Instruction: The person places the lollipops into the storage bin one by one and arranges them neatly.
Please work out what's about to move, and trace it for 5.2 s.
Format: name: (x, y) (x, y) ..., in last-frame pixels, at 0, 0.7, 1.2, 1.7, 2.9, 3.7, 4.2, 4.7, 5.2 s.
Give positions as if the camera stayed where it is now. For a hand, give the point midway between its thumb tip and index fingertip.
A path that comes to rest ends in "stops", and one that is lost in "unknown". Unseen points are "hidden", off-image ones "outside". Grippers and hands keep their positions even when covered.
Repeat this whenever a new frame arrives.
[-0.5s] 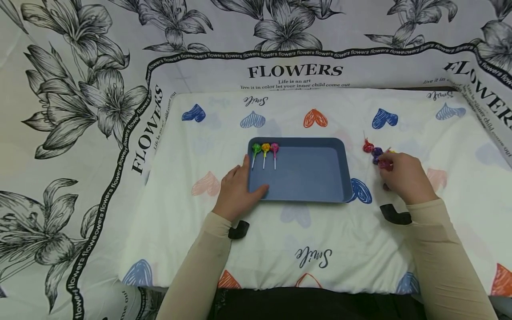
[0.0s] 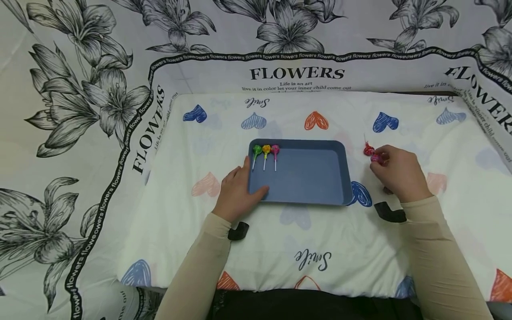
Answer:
pink lollipop: (376, 158) (351, 150) (335, 146) (316, 152) (299, 152) (288, 151) (286, 152) stops
right hand: (369, 158) (345, 149) (329, 146) (311, 151) (293, 152) (282, 151) (279, 152) stops

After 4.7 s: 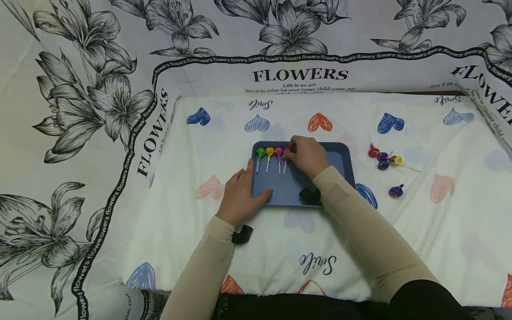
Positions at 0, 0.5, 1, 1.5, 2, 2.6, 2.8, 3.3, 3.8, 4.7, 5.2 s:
right hand: (280, 154) (280, 154) (282, 154) (286, 152) (294, 151) (310, 149) (313, 150) (322, 152) (332, 154) (349, 158) (358, 166)

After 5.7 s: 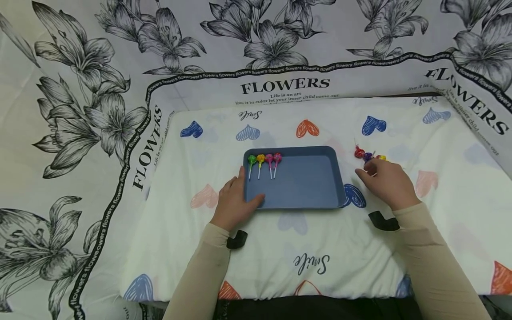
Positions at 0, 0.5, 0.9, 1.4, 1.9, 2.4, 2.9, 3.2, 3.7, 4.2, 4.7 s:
purple lollipop: (380, 186) (380, 186) (390, 191) (389, 192) (386, 192) (379, 187) (371, 184) (367, 179) (359, 173) (340, 165) (329, 162)
right hand: (356, 171) (368, 183) (377, 193) (383, 196) (378, 197) (371, 192) (365, 187) (362, 183) (355, 177) (336, 167) (324, 164)

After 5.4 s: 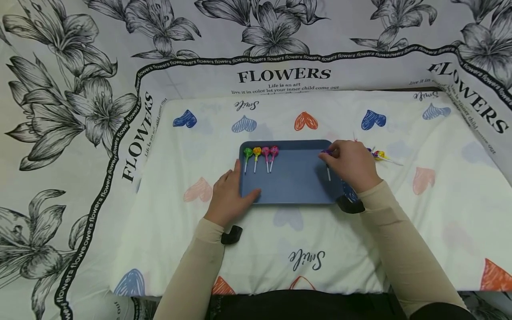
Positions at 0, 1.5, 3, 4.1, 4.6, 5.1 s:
purple lollipop: (327, 154) (304, 152) (286, 152) stops
right hand: (320, 156) (295, 153) (280, 154) (279, 156) (287, 156) (295, 148)

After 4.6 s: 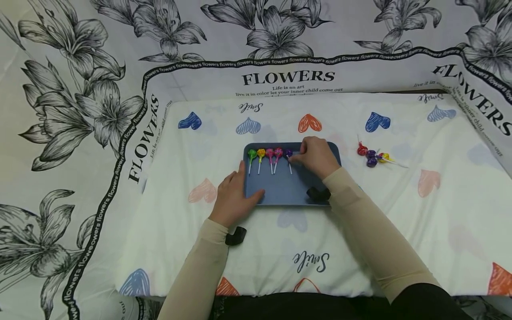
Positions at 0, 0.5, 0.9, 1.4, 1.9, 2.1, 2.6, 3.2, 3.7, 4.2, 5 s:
right hand: (291, 158) (299, 150) (309, 140) (321, 136) (335, 141) (342, 147) (357, 156) (370, 162) (374, 166) (376, 166) (366, 161)

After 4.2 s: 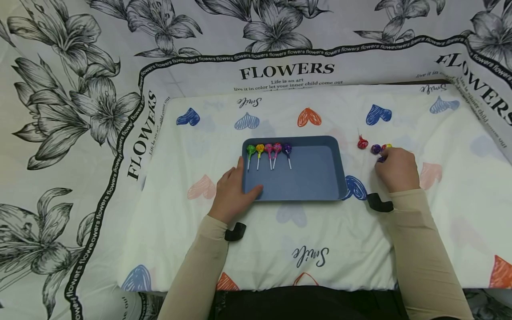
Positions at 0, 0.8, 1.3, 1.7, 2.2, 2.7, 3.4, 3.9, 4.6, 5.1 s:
purple lollipop: (382, 158) (373, 152) (366, 147) (359, 144) (347, 141) (336, 140) (319, 141) (307, 143) (302, 146) (295, 149)
right hand: (376, 160) (366, 155) (358, 150) (352, 144) (342, 140) (330, 140) (312, 141) (303, 143) (298, 147) (294, 150)

